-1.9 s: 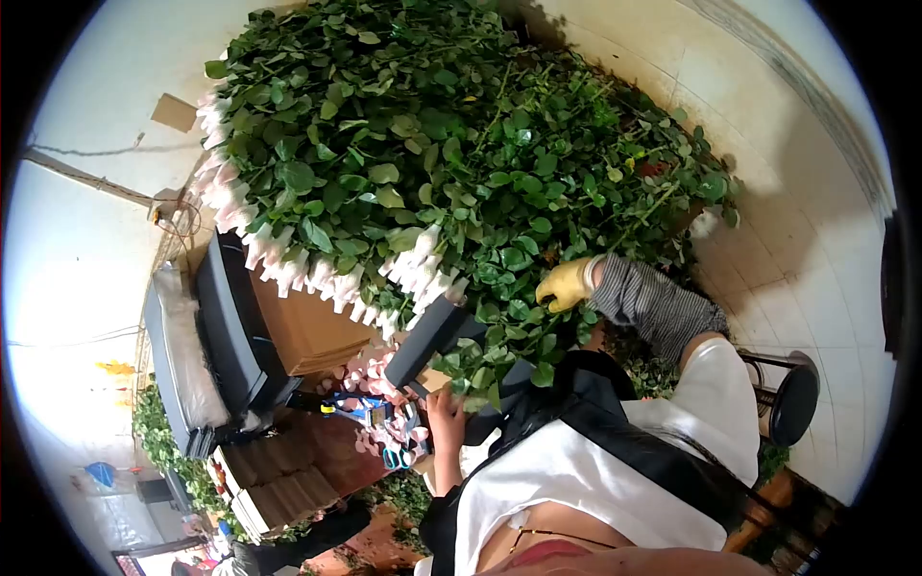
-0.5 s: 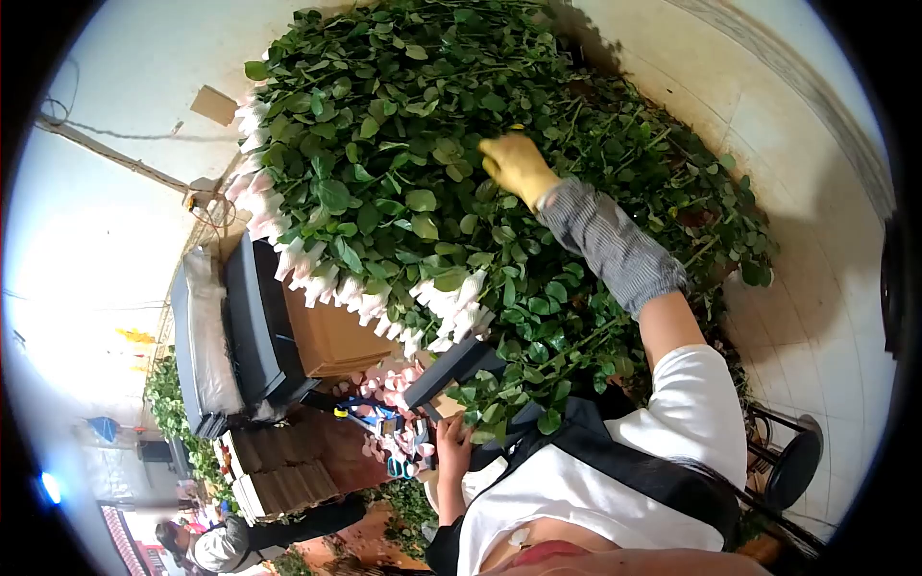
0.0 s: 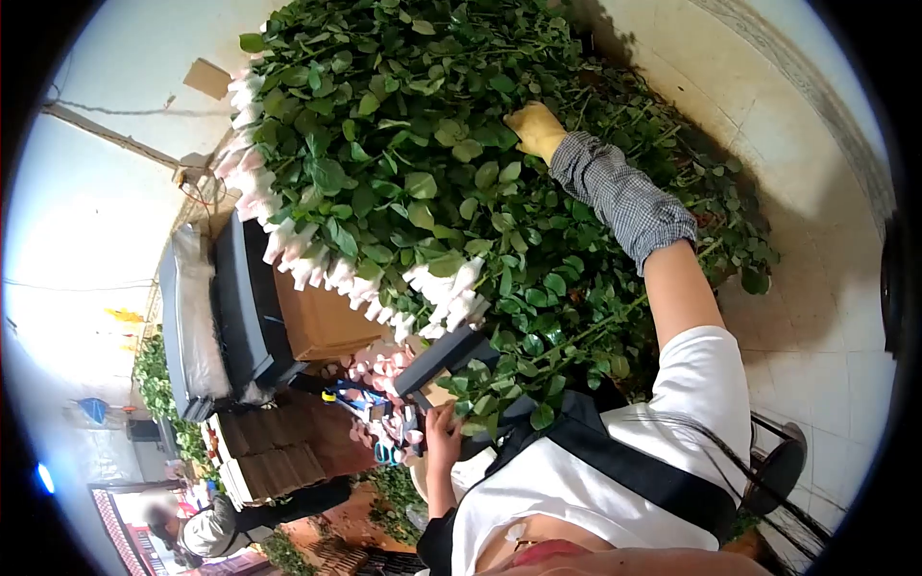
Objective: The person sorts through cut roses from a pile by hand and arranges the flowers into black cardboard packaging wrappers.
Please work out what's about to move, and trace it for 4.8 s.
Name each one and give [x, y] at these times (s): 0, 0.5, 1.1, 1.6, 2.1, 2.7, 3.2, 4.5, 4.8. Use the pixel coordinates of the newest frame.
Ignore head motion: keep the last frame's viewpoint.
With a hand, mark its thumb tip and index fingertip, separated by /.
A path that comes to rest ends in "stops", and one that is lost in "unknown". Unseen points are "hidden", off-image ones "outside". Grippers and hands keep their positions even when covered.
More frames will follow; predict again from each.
pink rose with leafy stem: [454, 144] [498, 191] [490, 291] [541, 365] [531, 360] stops
pink rose with leafy stem: hidden hidden hidden hidden hidden hidden [430, 97] [451, 94] [478, 196]
right hand: [520, 132]/[511, 123] [631, 154]/[618, 134] [506, 280]/[485, 284] [540, 347]/[534, 350] [502, 305]/[479, 276] [437, 162]/[421, 146] [465, 107]/[459, 94] [532, 78]/[529, 80] [583, 170]/[551, 164]

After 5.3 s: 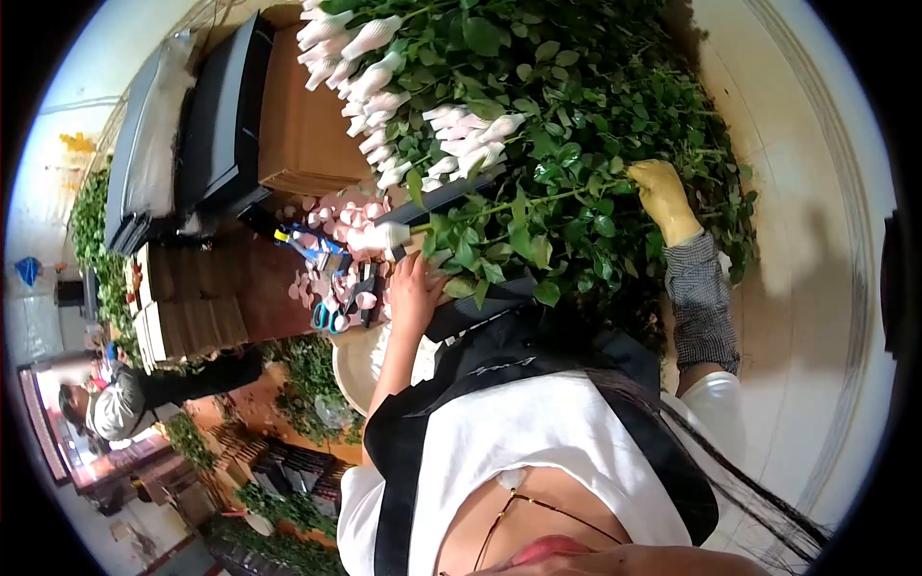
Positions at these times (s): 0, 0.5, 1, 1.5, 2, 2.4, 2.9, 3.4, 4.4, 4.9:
pink rose with leafy stem: [526, 203] [535, 231] stops
pink rose with leafy stem: outside outside outside [515, 10] outside [474, 13] [528, 208] [543, 220] [486, 211] [486, 211]
white foam net bud sleeve: hidden hidden hidden hidden hidden hidden hidden hidden [430, 290] [362, 319]
left hand: [445, 279]/[427, 250] [435, 280]/[433, 253] [438, 281]/[429, 251] [434, 282]/[430, 251] [436, 282]/[429, 253] [431, 283]/[430, 250] [443, 280]/[428, 248] [437, 286]/[427, 253] [433, 293]/[422, 302] [351, 314]/[357, 315]
right hand: [644, 180]/[630, 171] [632, 210]/[625, 194] [605, 94]/[603, 71] [535, 34]/[530, 29] [593, 45]/[594, 20] [477, 16]/[470, 18] [564, 202]/[549, 195] [555, 219]/[548, 195] [459, 290]/[468, 275] [464, 283]/[461, 275]

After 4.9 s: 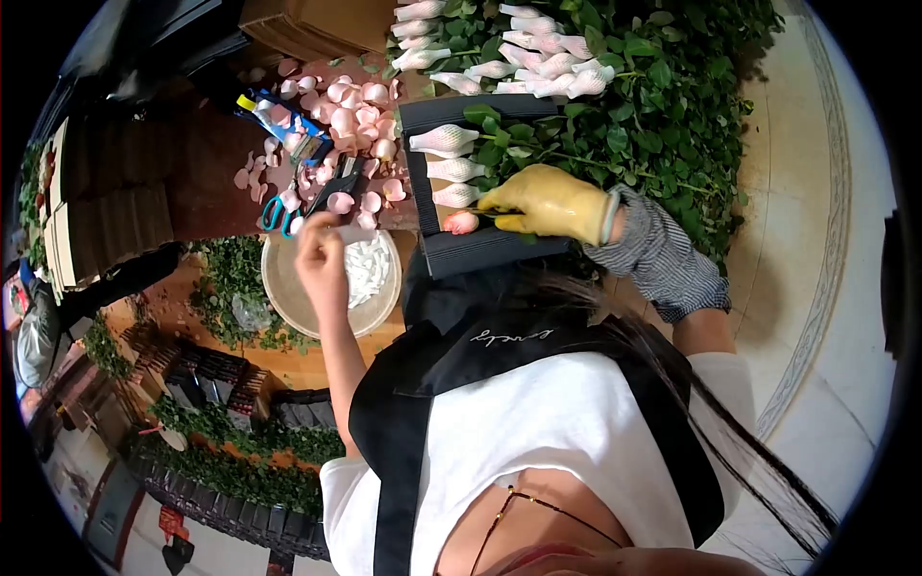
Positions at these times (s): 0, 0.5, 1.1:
left hand: [336, 226]/[343, 228] [451, 199]/[437, 201] [437, 173]/[422, 174]
right hand: [499, 218]/[495, 206] [504, 195]/[502, 191] [491, 176]/[495, 166]

